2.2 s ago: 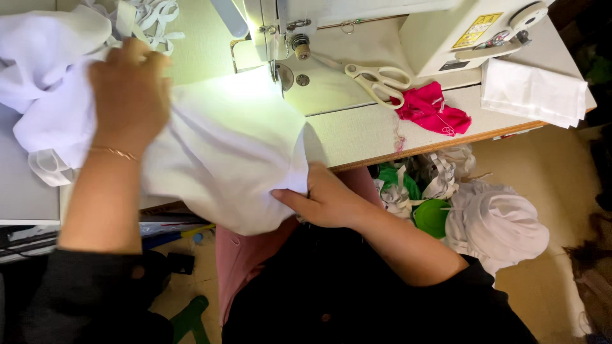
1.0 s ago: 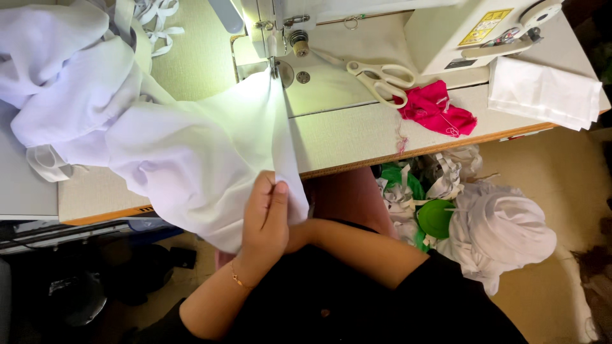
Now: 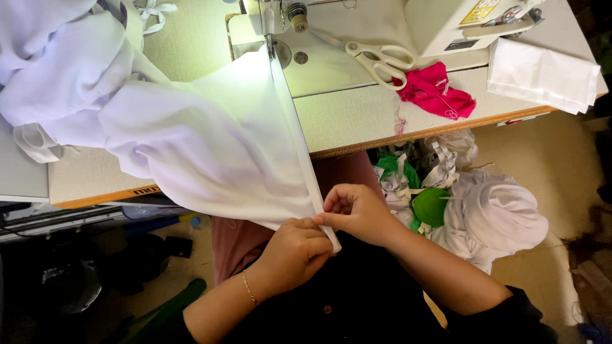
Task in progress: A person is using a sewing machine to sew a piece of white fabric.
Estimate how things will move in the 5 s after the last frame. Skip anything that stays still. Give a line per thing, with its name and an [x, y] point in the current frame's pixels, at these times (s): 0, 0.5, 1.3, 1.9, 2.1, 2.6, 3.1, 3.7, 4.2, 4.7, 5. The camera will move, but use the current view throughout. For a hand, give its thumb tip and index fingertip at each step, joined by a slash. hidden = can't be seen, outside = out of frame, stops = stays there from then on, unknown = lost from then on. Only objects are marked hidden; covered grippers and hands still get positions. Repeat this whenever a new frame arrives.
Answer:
white fabric garment: [158, 119] [154, 123] [149, 119] [145, 108] [140, 102] [141, 100] [142, 100] [142, 98] [138, 96] [140, 94] [146, 91]
left hand: [333, 249]/[320, 256] [279, 115]/[272, 93] [298, 186]/[300, 166] [298, 207]/[306, 199] [288, 185]/[297, 145] [289, 158]/[296, 126] [281, 122]/[286, 91] [272, 97]/[275, 71] [227, 153]/[225, 142] [212, 160]/[210, 124] [118, 88]/[130, 74]
right hand: [316, 219]/[328, 214] [336, 207]/[342, 205] [315, 214]/[312, 210] [302, 177]/[289, 169] [301, 178]/[290, 170] [298, 157]/[289, 148] [291, 129]/[283, 121] [289, 103]/[282, 101] [322, 84]/[316, 85] [312, 102]/[303, 91] [306, 162]/[314, 152]

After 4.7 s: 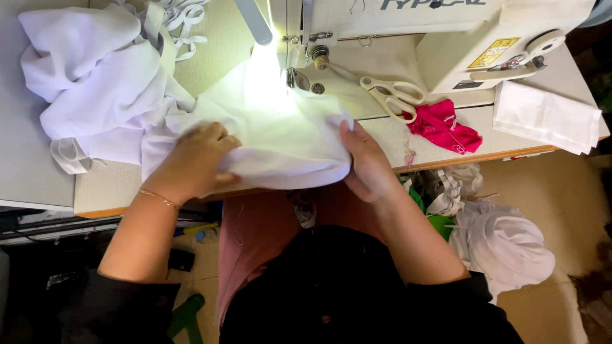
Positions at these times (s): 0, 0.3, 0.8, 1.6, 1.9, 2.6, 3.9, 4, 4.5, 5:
white fabric garment: [172, 119] [179, 119] [182, 126] [175, 137] [176, 136] [184, 140] [182, 137] [182, 134] [179, 130] [173, 116]
left hand: [229, 181]/[231, 148] [152, 114]/[165, 101] [146, 108]/[159, 100] [300, 199]/[302, 188] [334, 258]/[320, 255] [350, 272]/[349, 273] [312, 200]/[319, 185] [318, 226]/[324, 201] [319, 217]/[327, 212] [316, 203]/[314, 167]
right hand: [329, 134]/[321, 123] [321, 190]/[328, 181] [291, 273]/[291, 267] [294, 258]/[273, 256] [347, 202]/[330, 195] [329, 220]/[339, 218] [331, 231]/[327, 227] [329, 231]/[330, 233] [322, 198]/[312, 189] [314, 203]/[304, 192]

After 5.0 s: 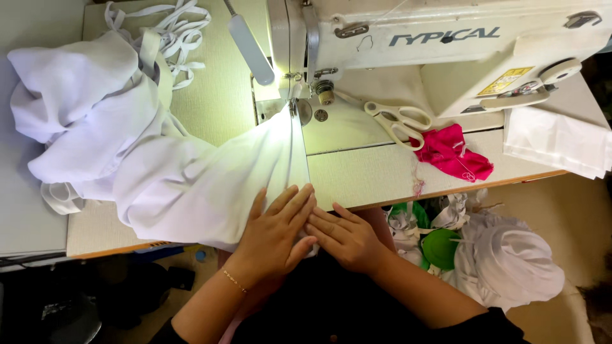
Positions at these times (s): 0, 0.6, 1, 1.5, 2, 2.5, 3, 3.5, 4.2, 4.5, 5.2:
white fabric garment: [163, 153] [158, 153] [158, 149] [153, 152] [167, 154] [181, 156] [193, 172] [183, 194] [181, 191] [174, 183] [167, 169]
left hand: [316, 239]/[313, 198] [308, 211]/[310, 175] [304, 178]/[306, 148] [296, 146]/[299, 128] [245, 242]/[252, 192] [189, 140]/[193, 144] [209, 159]/[171, 169] [318, 282]/[300, 292] [331, 313]/[322, 315] [298, 218]/[300, 215] [305, 190]/[294, 154]
right hand: [314, 239]/[304, 227] [313, 208]/[301, 198] [309, 184]/[298, 174] [308, 159]/[297, 155] [320, 177]/[320, 182] [305, 261]/[296, 245] [308, 313]/[296, 285] [317, 321]/[338, 318] [328, 303]/[311, 288] [339, 298]/[325, 287] [324, 303]/[310, 292]

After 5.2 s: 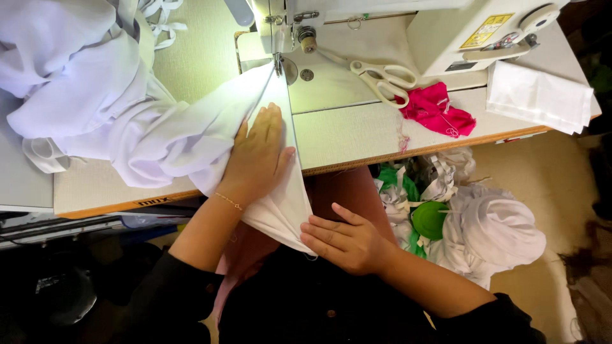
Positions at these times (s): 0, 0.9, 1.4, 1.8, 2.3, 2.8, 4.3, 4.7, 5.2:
white fabric garment: [153, 119] [144, 118] [140, 109] [141, 102] [139, 98] [143, 93] [140, 91] stops
left hand: [294, 148]/[282, 112] [285, 185]/[297, 161] [285, 162]/[294, 134] [284, 139]/[291, 109] [283, 118]/[285, 92] [289, 155]/[295, 126] [244, 129]/[242, 132] [282, 132]/[287, 109] [280, 130]/[288, 108]
right hand: [314, 249]/[300, 240] [308, 250]/[292, 242] [310, 217]/[295, 209] [305, 191]/[294, 182] [297, 165]/[286, 158] [294, 166]/[285, 160] [286, 130]/[280, 124] [286, 137]/[280, 128] [291, 142]/[282, 130]

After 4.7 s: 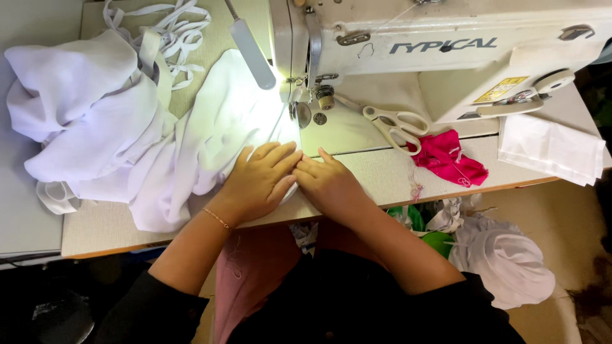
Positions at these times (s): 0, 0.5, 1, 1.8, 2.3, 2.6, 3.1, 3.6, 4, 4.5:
white fabric garment: [153, 139] [155, 135] [155, 135] [153, 132] [156, 129] [155, 127] stops
sewing machine reverse lever: [510, 108] [510, 108] [510, 108] [510, 108] [510, 108] [510, 108] [510, 108] [512, 109] [494, 122] [511, 108]
left hand: [295, 179]/[300, 155] [292, 176]/[301, 153] [290, 163]/[297, 142] [293, 161]/[297, 137] [291, 153]/[294, 130] [291, 152]/[293, 129] [289, 150]/[291, 128] [297, 125]/[283, 119] [301, 127]/[282, 109] [302, 133]/[279, 121]
right hand: [297, 181]/[292, 172] [302, 187]/[294, 175] [299, 171]/[295, 164] [304, 164]/[300, 159] [306, 162]/[296, 151] [306, 162]/[295, 148] [306, 164]/[294, 146] [471, 128]/[494, 106] [465, 137]/[469, 124] [462, 137]/[493, 108]

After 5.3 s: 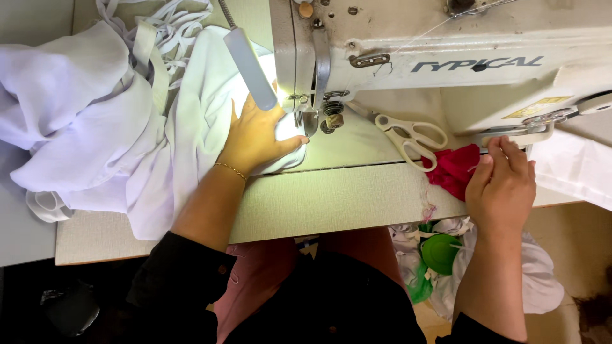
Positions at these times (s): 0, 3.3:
sewing machine reverse lever: [518, 139] [544, 123]
left hand: [307, 141]/[287, 111] [273, 136]/[271, 129]
right hand: [490, 160]/[491, 140] outside

